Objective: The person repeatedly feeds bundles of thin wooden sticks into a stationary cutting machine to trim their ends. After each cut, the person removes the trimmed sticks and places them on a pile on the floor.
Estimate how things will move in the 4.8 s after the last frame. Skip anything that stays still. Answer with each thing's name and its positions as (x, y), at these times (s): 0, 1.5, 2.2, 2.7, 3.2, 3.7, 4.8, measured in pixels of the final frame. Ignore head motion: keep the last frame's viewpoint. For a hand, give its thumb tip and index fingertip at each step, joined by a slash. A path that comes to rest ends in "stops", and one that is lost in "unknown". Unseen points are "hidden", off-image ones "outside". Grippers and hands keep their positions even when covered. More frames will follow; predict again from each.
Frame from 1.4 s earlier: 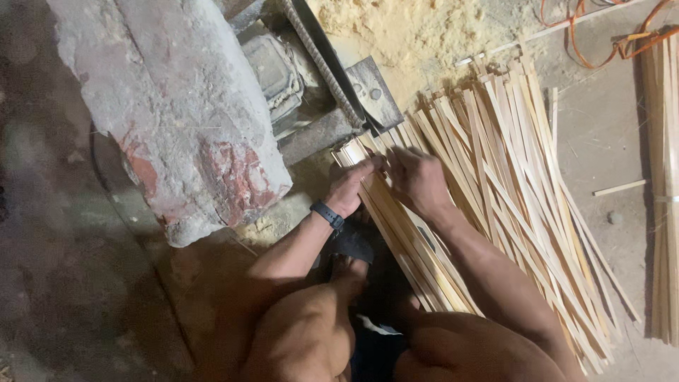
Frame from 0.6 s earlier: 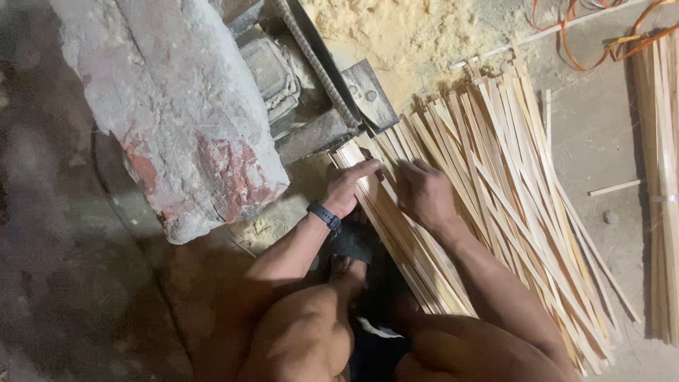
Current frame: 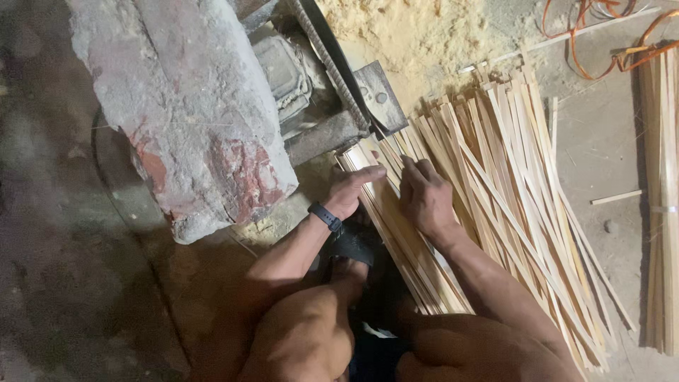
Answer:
left hand: (380, 176)/(385, 172) (377, 172)/(383, 166) (372, 167)/(377, 162) (374, 172)/(381, 168) (368, 169)/(378, 165) (367, 173)/(370, 170) (376, 168)/(382, 165)
right hand: (409, 173)/(403, 154) (419, 183)/(416, 172) (397, 163)/(394, 159) (422, 198)/(420, 185) (387, 157)/(386, 156) (420, 202)/(426, 215) (415, 184)/(414, 173)

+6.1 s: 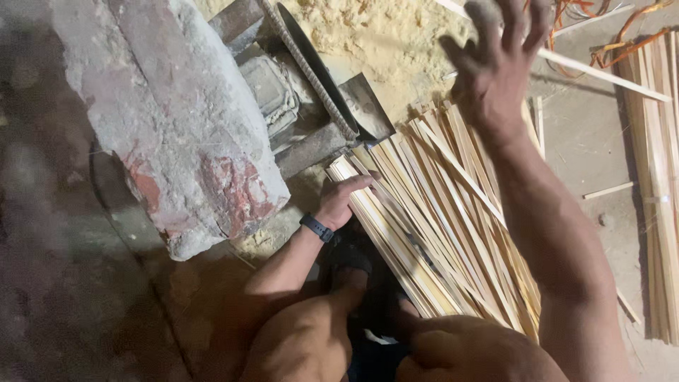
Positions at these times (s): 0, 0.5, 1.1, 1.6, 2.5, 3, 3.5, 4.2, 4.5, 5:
right hand: (453, 32)/(441, 43) (411, 197)/(407, 186) (377, 161)/(382, 168) (407, 200)/(408, 181) (418, 200)/(415, 183) (407, 195)/(403, 186) (391, 174)/(387, 177) (391, 175)/(390, 166) (393, 177)/(390, 168) (411, 189)/(406, 179)

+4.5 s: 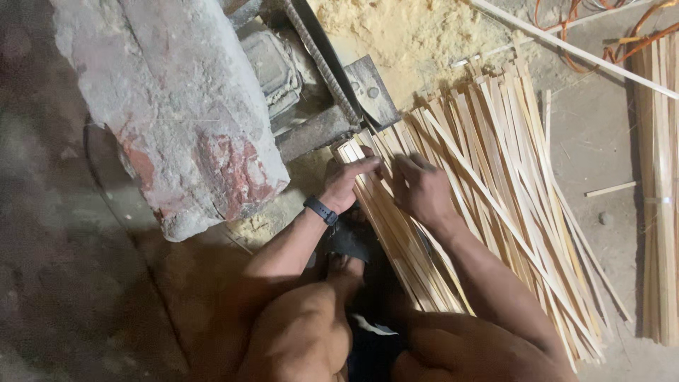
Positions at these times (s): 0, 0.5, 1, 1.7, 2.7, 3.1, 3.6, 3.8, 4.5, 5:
right hand: (396, 167)/(394, 157) (414, 180)/(409, 170) (401, 169)/(395, 162) (406, 182)/(403, 172) (400, 166)/(397, 165) (392, 165)/(393, 160) (395, 160)/(391, 149) (385, 156)/(385, 153) (410, 181)/(410, 167) (383, 150)/(380, 154)

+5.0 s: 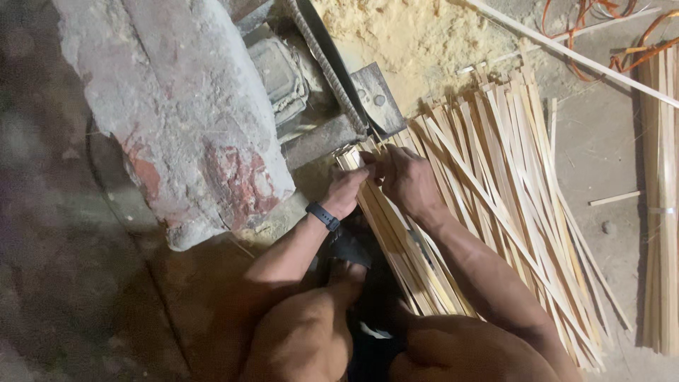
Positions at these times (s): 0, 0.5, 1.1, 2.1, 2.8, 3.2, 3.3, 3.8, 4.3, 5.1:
left hand: (369, 170)/(376, 164) (378, 169)/(380, 159) (384, 174)/(389, 166) (372, 173)/(373, 169) (382, 172)/(385, 165) (369, 167)/(378, 165) (375, 170)/(381, 165) (370, 167)/(378, 165) (386, 164)/(390, 164) (382, 169)/(386, 164)
right hand: (387, 156)/(384, 159) (413, 190)/(417, 163) (406, 204)/(405, 194) (399, 169)/(398, 164) (411, 193)/(409, 181) (392, 164)/(392, 163) (411, 178)/(411, 174) (391, 157)/(386, 157) (399, 194)/(407, 174) (408, 196)/(404, 189)

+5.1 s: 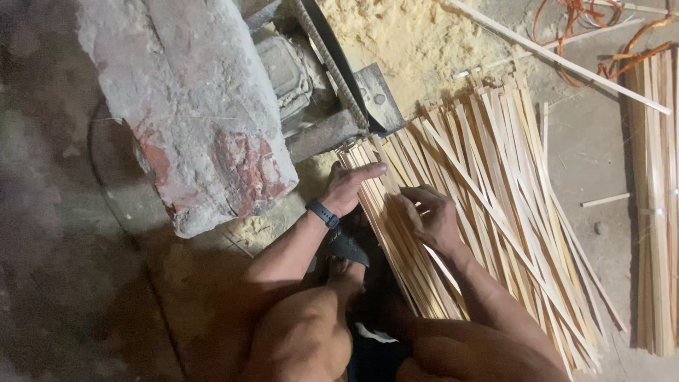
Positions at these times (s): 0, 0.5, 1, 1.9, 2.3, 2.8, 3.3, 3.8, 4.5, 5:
left hand: (379, 171)/(384, 166) (369, 171)/(361, 179) (375, 169)/(385, 164) (372, 173)/(374, 166) (370, 180)/(378, 175) (385, 170)/(387, 184) (379, 178)/(383, 176) (369, 177)/(375, 173) (386, 171)/(390, 169) (369, 178)/(372, 178)
right hand: (405, 197)/(401, 190) (383, 157)/(387, 153) (405, 196)/(402, 188) (407, 190)/(404, 186) (382, 164)/(388, 164) (413, 185)/(411, 182) (418, 196)/(418, 183) (392, 161)/(389, 158) (408, 193)/(408, 183) (395, 165)/(390, 164)

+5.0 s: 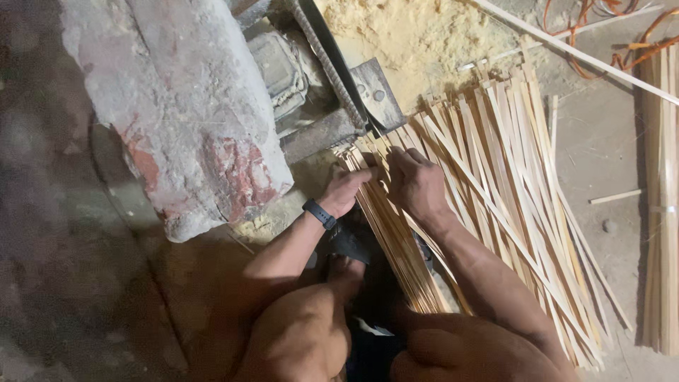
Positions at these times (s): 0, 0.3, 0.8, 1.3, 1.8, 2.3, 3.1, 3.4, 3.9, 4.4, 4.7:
left hand: (371, 173)/(374, 173) (383, 165)/(384, 168) (371, 168)/(379, 162) (380, 171)/(388, 167) (375, 168)/(379, 164) (381, 164)/(383, 164) (377, 166)/(376, 162) (378, 163)/(383, 160) (367, 171)/(331, 164) (378, 164)/(387, 162) (375, 173)/(355, 164)
right hand: (396, 161)/(391, 161) (406, 206)/(412, 188) (387, 161)/(384, 149) (413, 196)/(409, 188) (402, 165)/(397, 162) (412, 199)/(411, 180) (422, 194)/(424, 181) (420, 199)/(421, 184) (379, 154)/(387, 157) (415, 184)/(410, 173) (399, 156)/(391, 153)

